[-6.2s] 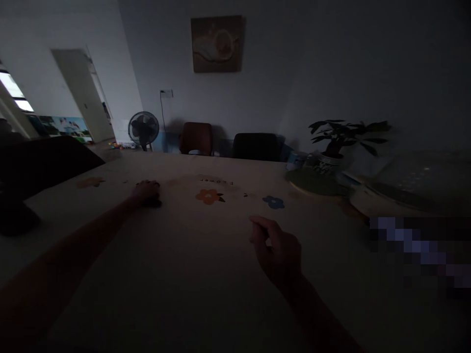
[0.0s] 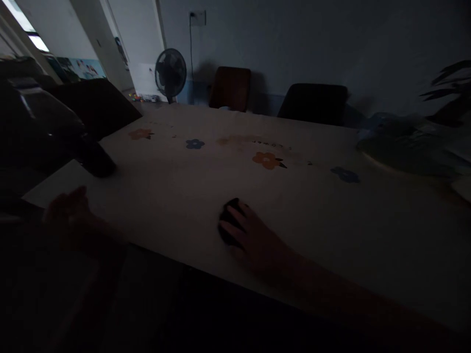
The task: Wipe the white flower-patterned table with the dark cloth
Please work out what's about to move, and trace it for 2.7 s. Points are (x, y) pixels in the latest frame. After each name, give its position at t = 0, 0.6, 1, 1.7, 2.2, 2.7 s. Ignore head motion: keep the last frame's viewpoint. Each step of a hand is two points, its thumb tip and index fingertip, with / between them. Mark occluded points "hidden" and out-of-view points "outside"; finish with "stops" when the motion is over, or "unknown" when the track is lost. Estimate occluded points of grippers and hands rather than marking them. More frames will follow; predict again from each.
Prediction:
dark cloth: (231, 222) (112, 196) (185, 196) (204, 150) (281, 159) (358, 193)
right hand: (229, 245)/(219, 222) (101, 218)/(102, 207) (180, 219)/(173, 196) (311, 232)/(311, 245) (270, 244)/(290, 257) (378, 212)/(366, 234)

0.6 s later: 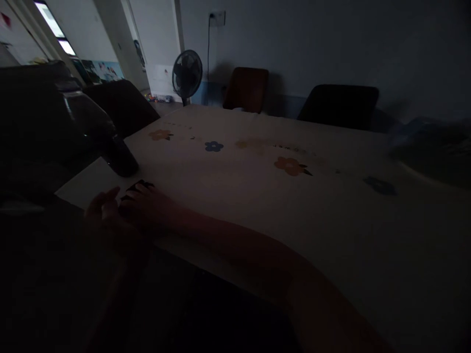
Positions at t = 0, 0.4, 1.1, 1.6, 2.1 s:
dark cloth: (137, 196) (205, 200) (219, 153) (305, 165) (401, 208)
left hand: (110, 203)/(109, 191) (197, 203)/(194, 183) (230, 150)/(216, 150) (319, 165)/(298, 162) (420, 208)/(411, 201)
right hand: (124, 217)/(124, 206) (200, 223)/(194, 199) (352, 252)/(350, 266) (297, 258)/(322, 275) (447, 239)/(425, 262)

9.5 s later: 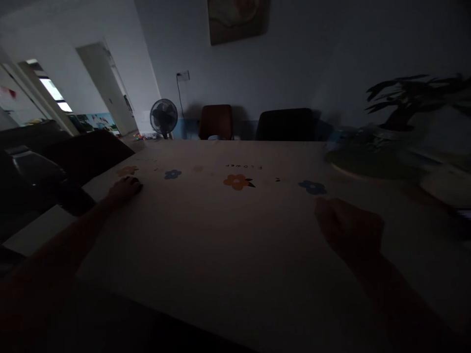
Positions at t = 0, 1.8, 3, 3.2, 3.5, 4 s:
dark cloth: hidden hidden (277, 169) (322, 186) (361, 211) (413, 297)
right hand: (321, 199)/(335, 226) (325, 197)/(338, 224) (313, 216)/(313, 238) (331, 205)/(328, 229) (336, 201)/(331, 221) (333, 200)/(330, 221)

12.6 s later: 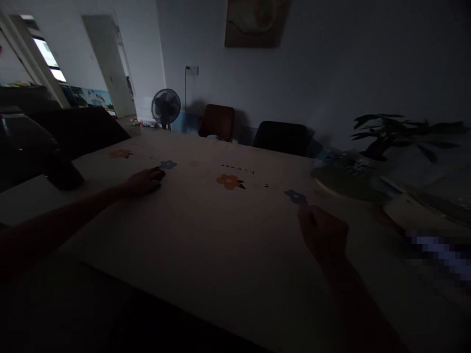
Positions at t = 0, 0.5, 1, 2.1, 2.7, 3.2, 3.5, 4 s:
dark cloth: (153, 177) (291, 244) (309, 270) (249, 205) (243, 170) (242, 157) (269, 191) (203, 160)
left hand: (158, 184)/(161, 183) (305, 272)/(307, 246) (314, 302)/(324, 276) (254, 187)/(257, 194) (211, 194)/(217, 194) (177, 180)/(184, 177) (182, 184)/(189, 181) (178, 181)/(181, 172)
right hand: (302, 205)/(311, 227) (318, 204)/(325, 228) (342, 203)/(338, 223) (240, 194)/(240, 187) (232, 172)/(234, 170) (237, 149)/(237, 154) (255, 183)/(262, 193) (196, 151)/(193, 156)

